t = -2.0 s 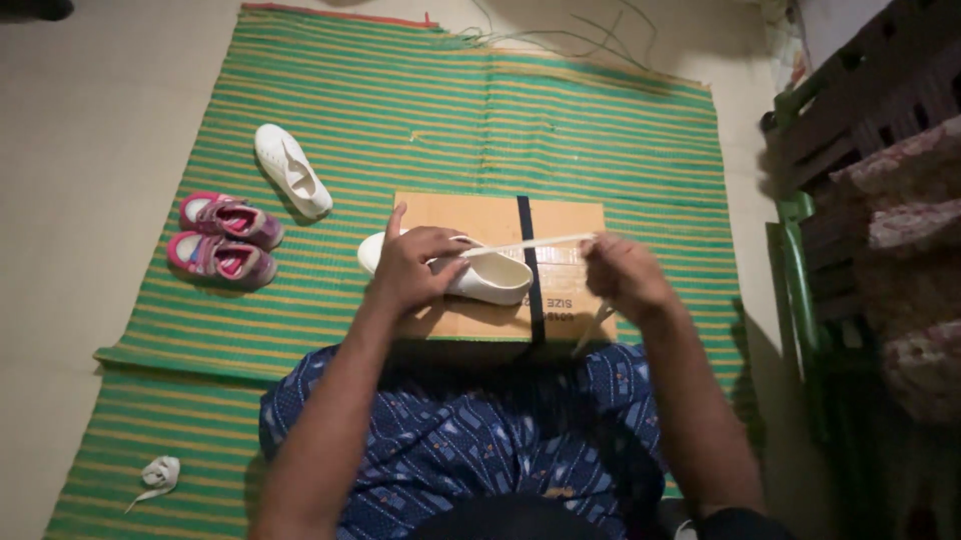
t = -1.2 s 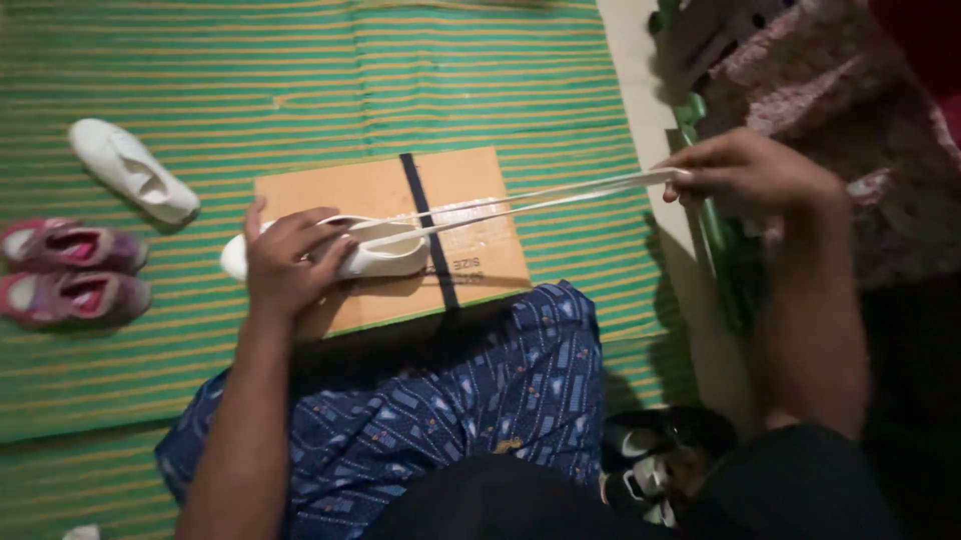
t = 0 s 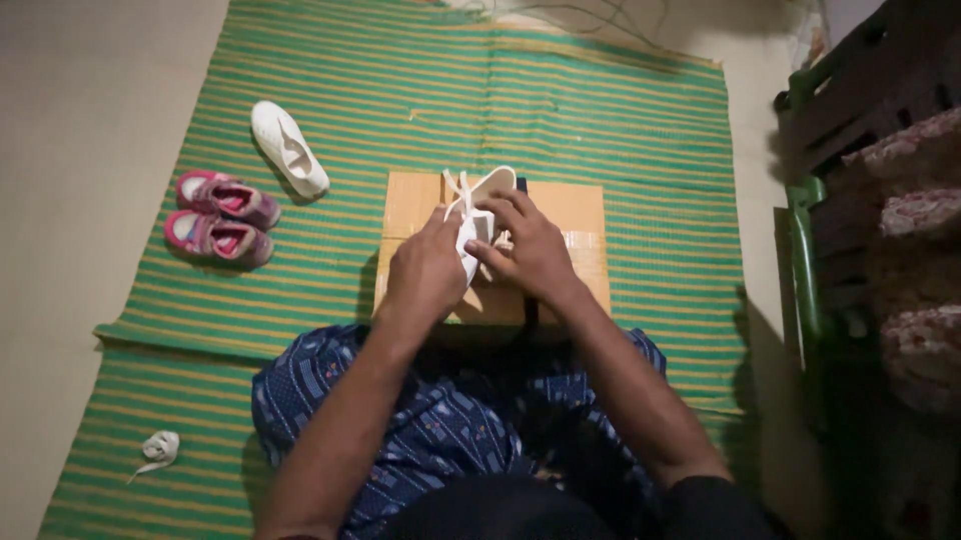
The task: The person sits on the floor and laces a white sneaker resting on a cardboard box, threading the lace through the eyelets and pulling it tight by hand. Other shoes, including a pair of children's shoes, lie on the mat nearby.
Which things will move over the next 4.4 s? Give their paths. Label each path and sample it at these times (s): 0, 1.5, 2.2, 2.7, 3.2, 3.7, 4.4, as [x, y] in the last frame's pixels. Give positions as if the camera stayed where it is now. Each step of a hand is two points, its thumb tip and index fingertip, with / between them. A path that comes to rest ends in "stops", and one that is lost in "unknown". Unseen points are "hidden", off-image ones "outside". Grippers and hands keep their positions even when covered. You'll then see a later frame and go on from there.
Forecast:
white sneaker: [473, 228] [473, 240] [473, 240] [480, 238] [483, 225] [456, 221] [465, 249]
white shoelace: [467, 202] [519, 229] [515, 249] [516, 240] [517, 243] [511, 231] [413, 169]
left hand: [461, 242]/[457, 211] [460, 231]/[458, 220] [459, 227]/[455, 219] [478, 212]/[462, 206] [464, 196]/[461, 194] [404, 184]/[404, 178] [440, 220]/[435, 215]
right hand: [471, 247]/[485, 211] [623, 236]/[639, 210] [564, 218]/[536, 229] [566, 233]/[554, 245] [551, 245]/[534, 252] [570, 238]/[544, 221] [296, 75]/[264, 65]

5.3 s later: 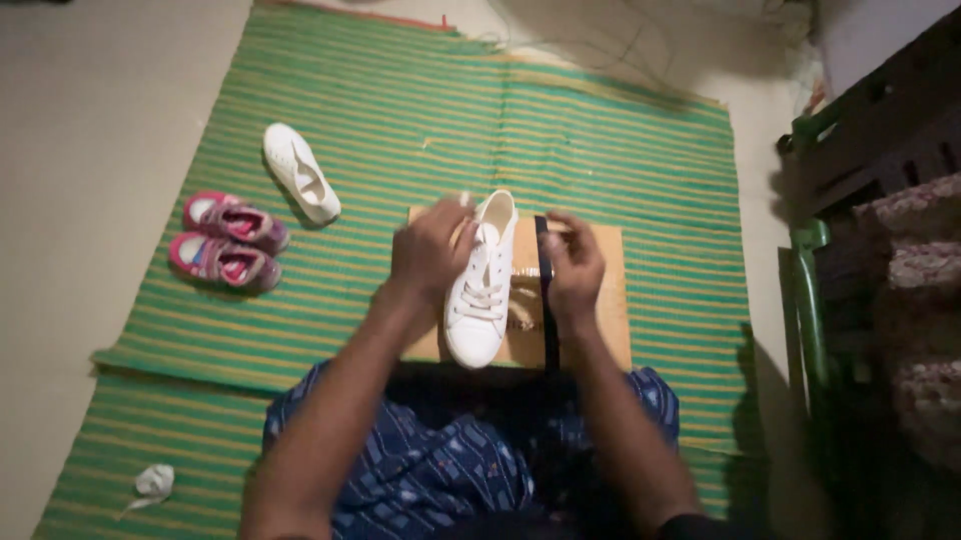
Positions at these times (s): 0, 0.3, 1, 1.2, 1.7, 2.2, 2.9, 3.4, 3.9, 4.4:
left hand: [476, 220]/[475, 207] [452, 193]/[451, 179] [464, 277]/[471, 265] [461, 276]/[470, 267] [461, 274]/[470, 260] [464, 278]/[470, 266] [461, 276]/[464, 265] stops
right hand: [550, 228]/[556, 203] [515, 288]/[503, 271] [499, 276]/[496, 265] [500, 278]/[496, 268] [502, 276]/[499, 267] [503, 276]/[501, 267] [502, 275]/[500, 265] stops

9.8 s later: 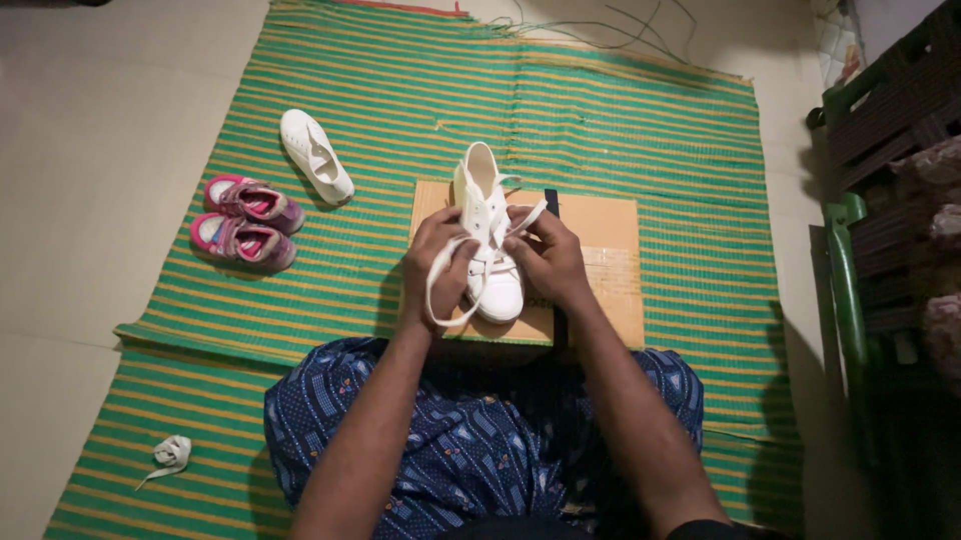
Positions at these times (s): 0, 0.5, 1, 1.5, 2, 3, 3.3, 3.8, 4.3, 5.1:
white sneaker: [488, 234] [485, 235] [484, 236] [481, 234] [483, 236] [476, 237] [476, 237] [478, 236] [475, 207] [519, 267]
white shoelace: [485, 260] [482, 261] [484, 261] [481, 258] [482, 259] [496, 250] [479, 252] [450, 309] [583, 256] [637, 230]
left hand: [469, 240]/[464, 234] [469, 241]/[463, 236] [470, 243]/[460, 234] [465, 240]/[455, 237] [462, 237]/[453, 235] [442, 225]/[437, 228] [439, 224]/[438, 223] [343, 423]/[376, 413] [536, 283]/[536, 206] [472, 273]/[486, 226]
right hand: [514, 236]/[511, 215] [512, 238]/[513, 219] [513, 236]/[512, 219] [517, 233]/[511, 221] [524, 231]/[520, 223] [769, 176]/[755, 166] [548, 237]/[548, 207] [507, 240]/[509, 220] [557, 240]/[548, 232] [829, 245]/[769, 241]

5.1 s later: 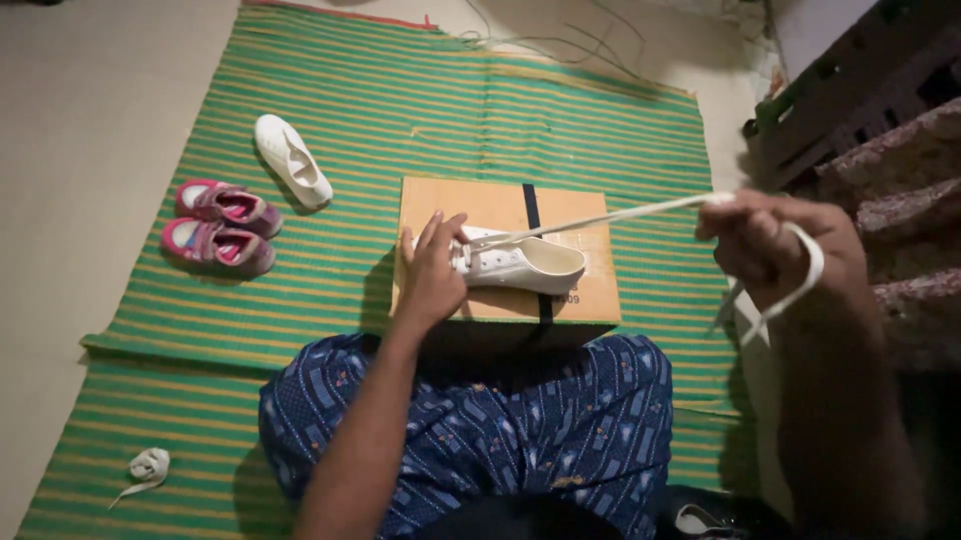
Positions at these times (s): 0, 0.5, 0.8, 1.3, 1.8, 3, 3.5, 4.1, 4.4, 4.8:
white sneaker: [503, 260] [505, 267] [505, 267] [501, 277] [497, 276] [467, 223] stops
white shoelace: [616, 216] [632, 193] [633, 225] [644, 306] [555, 236] [469, 214] [462, 210] [596, 230] [499, 211] [490, 243]
left hand: [457, 268]/[469, 224] [480, 280]/[488, 258] [474, 284]/[487, 266] [467, 288]/[479, 275] [472, 284]/[476, 270] [478, 260]/[477, 248] [483, 255]/[477, 239] [488, 258]/[486, 241] [487, 260]/[486, 237] [481, 262]/[478, 238]
right hand: [771, 220]/[724, 221] [789, 155]/[750, 157] [809, 231]/[764, 233] [786, 349]/[767, 348] [682, 197]/[685, 167] [484, 223]/[470, 194] [477, 228]/[472, 216] [776, 180]/[746, 169] outside [472, 134]/[469, 122]

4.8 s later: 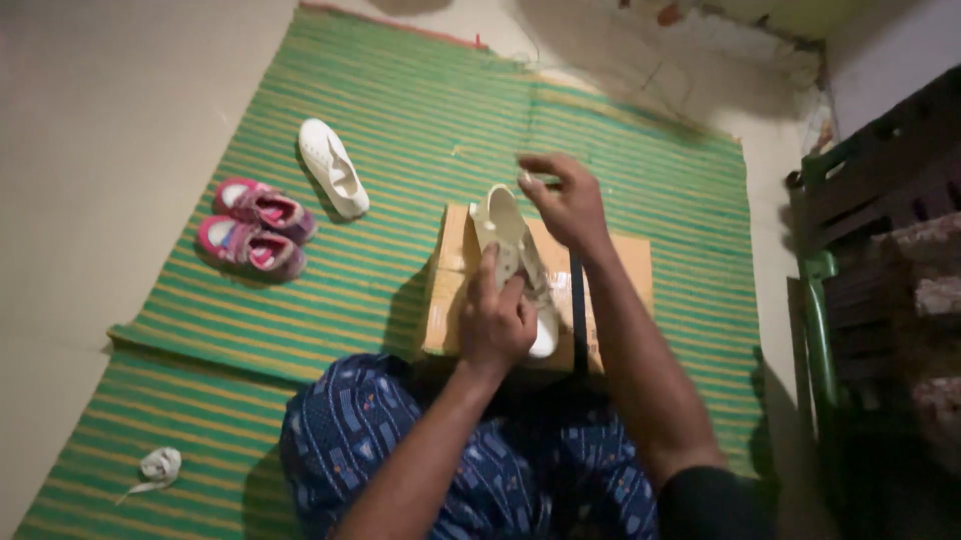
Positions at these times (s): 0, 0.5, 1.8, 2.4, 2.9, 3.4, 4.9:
white shoelace: [529, 278] [518, 234] [531, 286] [523, 259] [514, 271] stops
left hand: [520, 298]/[519, 273] [522, 296]/[518, 267] [528, 296]/[523, 268] [516, 266]/[517, 236] [501, 273]/[508, 260] [495, 265]/[497, 259] [491, 268]/[498, 259]
right hand: [526, 168]/[523, 156] [518, 226]/[516, 223] [479, 204]/[496, 202] [549, 259]/[540, 243] [536, 267]/[537, 259] stops

